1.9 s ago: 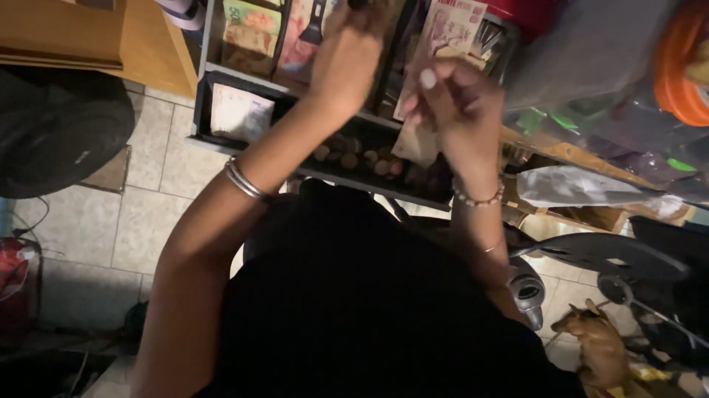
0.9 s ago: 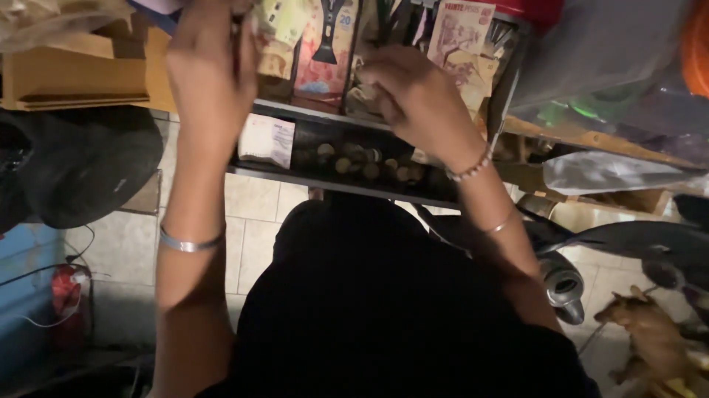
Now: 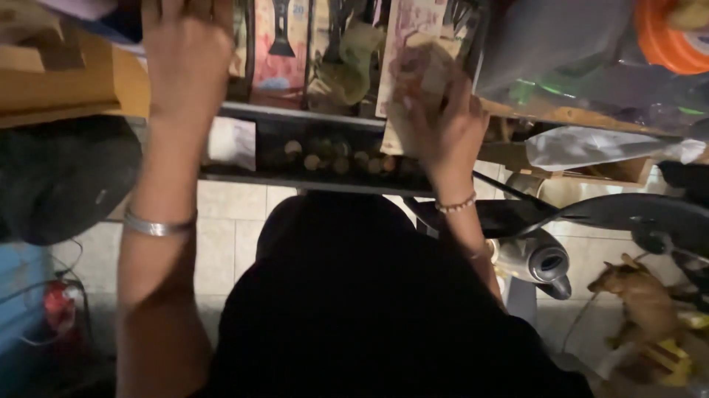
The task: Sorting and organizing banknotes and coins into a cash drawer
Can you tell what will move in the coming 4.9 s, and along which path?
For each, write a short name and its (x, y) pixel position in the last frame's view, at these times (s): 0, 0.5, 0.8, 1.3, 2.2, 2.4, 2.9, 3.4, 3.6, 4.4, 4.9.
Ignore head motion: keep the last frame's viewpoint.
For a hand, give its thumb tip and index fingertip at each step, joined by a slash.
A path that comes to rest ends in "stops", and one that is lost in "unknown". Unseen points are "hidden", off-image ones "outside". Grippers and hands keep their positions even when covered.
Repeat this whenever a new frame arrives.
pink 20-peso banknote: (411, 39) (422, 40) (448, 44) (376, 44) (386, 68) (324, 73) (216, 97) (258, 88) (272, 65) stops
tan 10-peso banknote: (412, 94) (418, 94) (399, 115) (343, 124) (212, 32) (206, 20) stops
green 500-peso banknote: hidden hidden hidden (412, 76) (434, 68) (389, 74) (306, 52) (295, 46) (295, 52) (255, 88) (331, 98)
curled green 500-peso banknotes: (352, 64) (352, 64) (352, 64) (352, 64) (352, 64) hidden hidden hidden hidden (343, 60) (351, 127)
left hand: (223, 42)/outside (286, 49)/(289, 41) (390, 92)/(374, 73) (338, 97)/(338, 76) (282, 35)/(278, 35) (307, 55)/(313, 52) (185, 109)/(217, 112) (241, 70)/(256, 63) (305, 85)/(277, 62) (227, 80)/(228, 93) (318, 87)/(307, 86)
right hand: (414, 93)/(451, 64) (422, 89)/(431, 75) (418, 105)/(436, 92) (384, 106)/(386, 88) (398, 93)/(418, 102) (364, 101)/(379, 89) (322, 37)/(300, 34) (288, 22)/(269, 18) (285, 24)/(267, 17) (368, 73)/(380, 63) (375, 76)/(393, 94)

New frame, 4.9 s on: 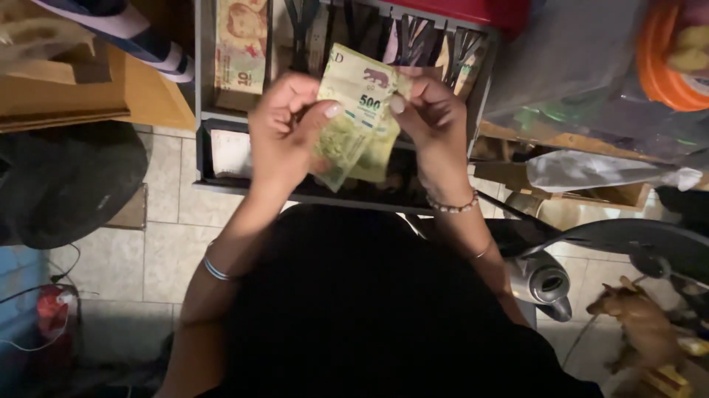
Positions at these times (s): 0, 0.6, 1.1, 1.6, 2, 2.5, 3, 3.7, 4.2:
green 500-peso banknote: (349, 116) (323, 154) (301, 108) (287, 109) (364, 130) (308, 158) (315, 181) (343, 160) (508, 161)
curled green 500-peso banknotes: (377, 149) (408, 101) (372, 121) (376, 118) (375, 161) (351, 127) (337, 151) (350, 157) (506, 161)
left hand: (337, 106)/(327, 104) (303, 148)/(302, 145) (272, 91)/(278, 80) (254, 102)/(253, 95) (345, 165)/(359, 174) (312, 148)/(289, 124) (295, 187)/(301, 169) (339, 170)/(318, 144) (393, 172)/(396, 171)
right hand: (391, 97)/(408, 115) (448, 69)/(443, 79) (406, 89)/(403, 88) (413, 99)/(416, 95) (394, 96)/(385, 97) (360, 119)/(377, 108) (336, 133)/(365, 60) (407, 190)/(376, 118) (562, 125)/(527, 148)

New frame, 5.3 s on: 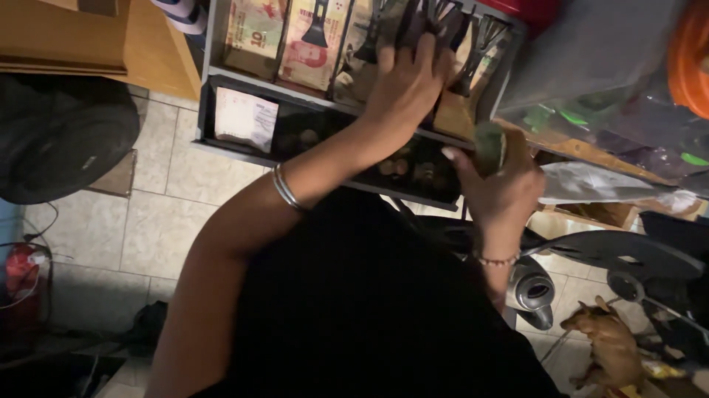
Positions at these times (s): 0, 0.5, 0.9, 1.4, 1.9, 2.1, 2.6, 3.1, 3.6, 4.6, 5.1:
green 500-peso banknote: (489, 146) (461, 179) (474, 184) (503, 174) (493, 176) (474, 180) (452, 161) (468, 149) (479, 120) (477, 121) (447, 141)
curled green 500-peso banknotes: (489, 146) (461, 179) (474, 184) (503, 174) (493, 176) (474, 180) (452, 161) (468, 149) (479, 120) (477, 121) (447, 141)
folded reddish banknote: hidden hidden (444, 218) (429, 221) hidden hidden hidden hidden hidden hidden hidden
whitish 2000-peso banknote: (245, 118) (245, 118) (245, 118) (245, 118) (245, 118) (245, 118) (370, 131) (401, 142) (298, 76) (435, 146) (385, 141)
left hand: (425, 65)/(437, 54) (413, 74)/(432, 59) (409, 242)/(429, 225) (436, 223)/(408, 192) (422, 225)/(411, 200) (320, 142)/(283, 143) (332, 140)/(332, 104) (399, 144)/(389, 129) (280, 99)/(277, 87) (426, 199)/(430, 185) (359, 119)/(355, 95)
right hand: (445, 147)/(498, 136) (450, 181)/(475, 190) (466, 187)/(485, 187) (490, 171)/(504, 156) (480, 172)/(499, 153) (459, 176)/(487, 153) (470, 137)/(445, 132) (416, 147)/(445, 137) (497, 87)/(478, 102) (474, 121)/(439, 122) (473, 106)/(434, 115)

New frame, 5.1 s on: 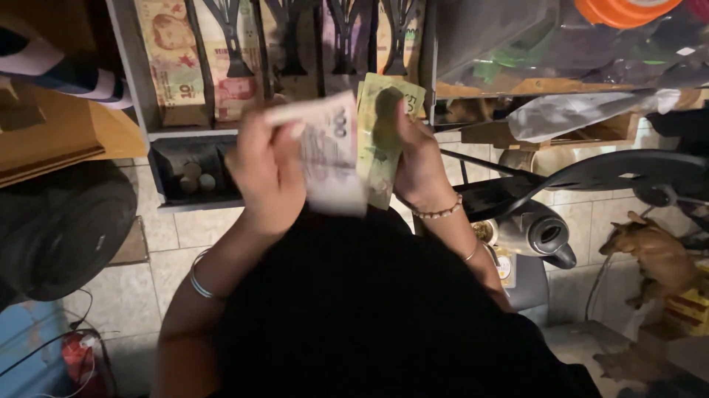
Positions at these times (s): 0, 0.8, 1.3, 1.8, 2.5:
green 500-peso banknote: (384, 133) (336, 112) (350, 190) (328, 108) (405, 71)
curled green 500-peso banknotes: (384, 133) (363, 169) (350, 190) (328, 108) (405, 71)
whitish 2000-peso banknote: (330, 149) (356, 160) hidden hidden hidden
left hand: (292, 140)/(282, 119) (347, 126)/(340, 107) (318, 150)/(341, 125) (311, 91)/(296, 74) (390, 50)/(404, 14)
right hand: (396, 91)/(365, 111) (344, 145)/(333, 129) (367, 110)/(377, 121) (464, 68)/(392, 44) (505, 27)/(423, 15)

